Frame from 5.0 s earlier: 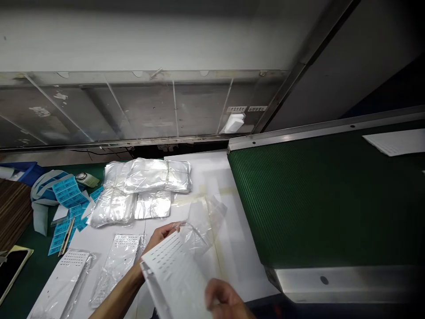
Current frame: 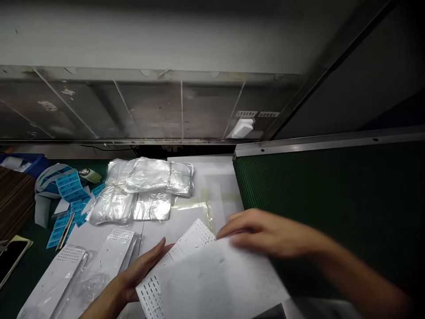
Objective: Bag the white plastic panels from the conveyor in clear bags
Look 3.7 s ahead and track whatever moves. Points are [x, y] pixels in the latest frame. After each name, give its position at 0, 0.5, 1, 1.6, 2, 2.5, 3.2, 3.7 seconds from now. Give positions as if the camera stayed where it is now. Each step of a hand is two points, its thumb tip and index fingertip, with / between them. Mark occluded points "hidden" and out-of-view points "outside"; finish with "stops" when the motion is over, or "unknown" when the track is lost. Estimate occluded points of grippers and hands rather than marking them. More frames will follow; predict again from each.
white plastic panel: [174, 257] [160, 280] hidden hidden hidden hidden hidden hidden
white plastic panel: [219, 284] [153, 291] [160, 285] [192, 253] [194, 257] [168, 222] [209, 254] [184, 288]
clear plastic bag: hidden hidden hidden [151, 206] [154, 206] [160, 244] [169, 252] [192, 227]
left hand: [165, 239]/[183, 246] [148, 272]/[156, 256] [155, 275]/[163, 261] [161, 217]/[162, 215] [155, 208]/[157, 210] [162, 240]/[160, 247] [166, 237]/[168, 236] [164, 229]/[172, 224]
right hand: [241, 239]/[226, 238] [192, 257]/[193, 254] [183, 276]/[182, 276] [199, 264]/[209, 246] [201, 258]/[204, 244] [165, 250]/[167, 248] [216, 254]/[215, 249] [199, 296]/[197, 292]

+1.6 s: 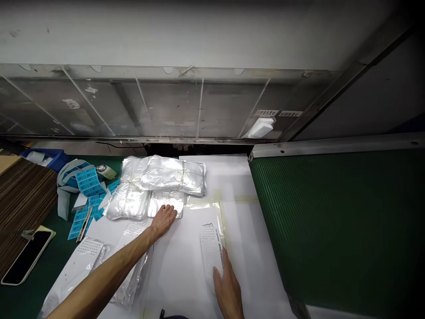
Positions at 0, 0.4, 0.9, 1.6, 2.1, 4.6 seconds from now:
white plastic panel: [211, 255] [215, 260] [193, 224] [246, 263] [216, 294] hidden
clear plastic bag: [166, 205] [170, 205] [182, 244] [190, 254] [212, 229] hidden
left hand: [176, 217]/[177, 214] [172, 208]/[173, 209] [185, 241]/[182, 248] [187, 239]/[188, 237] [186, 230]/[191, 225] unknown
right hand: [217, 266]/[226, 249] [220, 261]/[221, 247] [188, 251]/[189, 249] [245, 260]/[241, 254] [226, 301]/[222, 296] outside

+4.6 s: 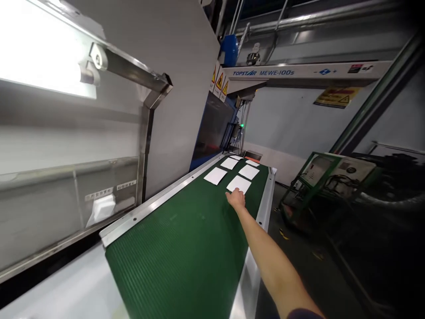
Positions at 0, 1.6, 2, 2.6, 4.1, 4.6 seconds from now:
white plastic panel: [215, 175] [209, 174] hidden hidden outside outside
right hand: [227, 191]/[230, 189] [212, 175]/[213, 176] unknown

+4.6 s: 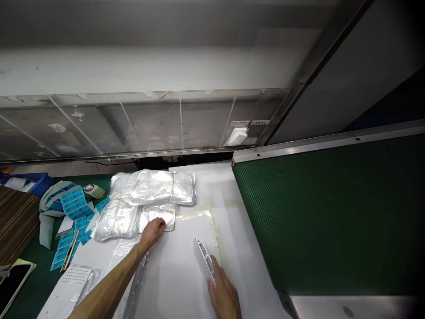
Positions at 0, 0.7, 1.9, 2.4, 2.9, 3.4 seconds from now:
white plastic panel: [205, 259] [209, 259] [183, 236] [182, 234] [169, 227] [203, 289]
clear plastic bag: [158, 218] [160, 218] [158, 218] [157, 215] [138, 214] [179, 258]
left hand: [167, 225]/[165, 225] [165, 215]/[164, 218] [163, 208]/[165, 207] [158, 200]/[160, 199] [113, 205]/[116, 200] [176, 237]/[178, 231]
right hand: [213, 280]/[213, 257] [216, 278]/[218, 255] [190, 240]/[191, 228] [186, 236]/[188, 226] [175, 228]/[179, 220] [231, 313]/[215, 270]

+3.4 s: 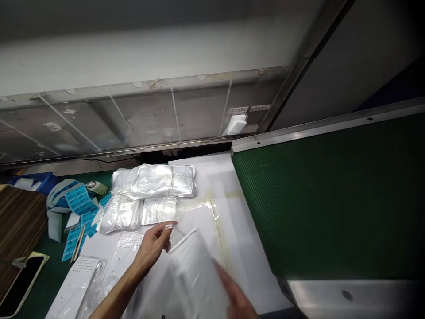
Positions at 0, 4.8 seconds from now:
right hand: [224, 298]/[211, 258] outside

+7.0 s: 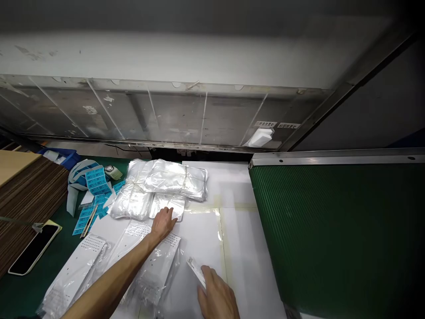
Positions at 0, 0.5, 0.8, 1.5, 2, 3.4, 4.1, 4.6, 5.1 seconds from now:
white plastic panel: [198, 273] [216, 273] [221, 264] [233, 263] [236, 270] [229, 278] [193, 286] [183, 301] [184, 302]
clear plastic bag: [167, 206] [170, 207] [173, 207] [183, 206] [176, 214] [206, 233] [204, 246] [200, 239] [199, 236]
left hand: [177, 218]/[175, 212] [176, 207]/[173, 210] [182, 204]/[180, 207] [199, 190]/[194, 196] [191, 226]/[189, 222] [215, 204]/[215, 208] [179, 249]/[184, 242] [173, 262]/[178, 255] [174, 264]/[181, 257]
right hand: [207, 290]/[199, 275] [224, 272]/[221, 263] [239, 267]/[234, 259] [253, 272]/[248, 262] [258, 283]/[251, 272] [240, 312]/[241, 294] outside/[192, 314] [215, 268]/[213, 263] [212, 264]/[213, 269]

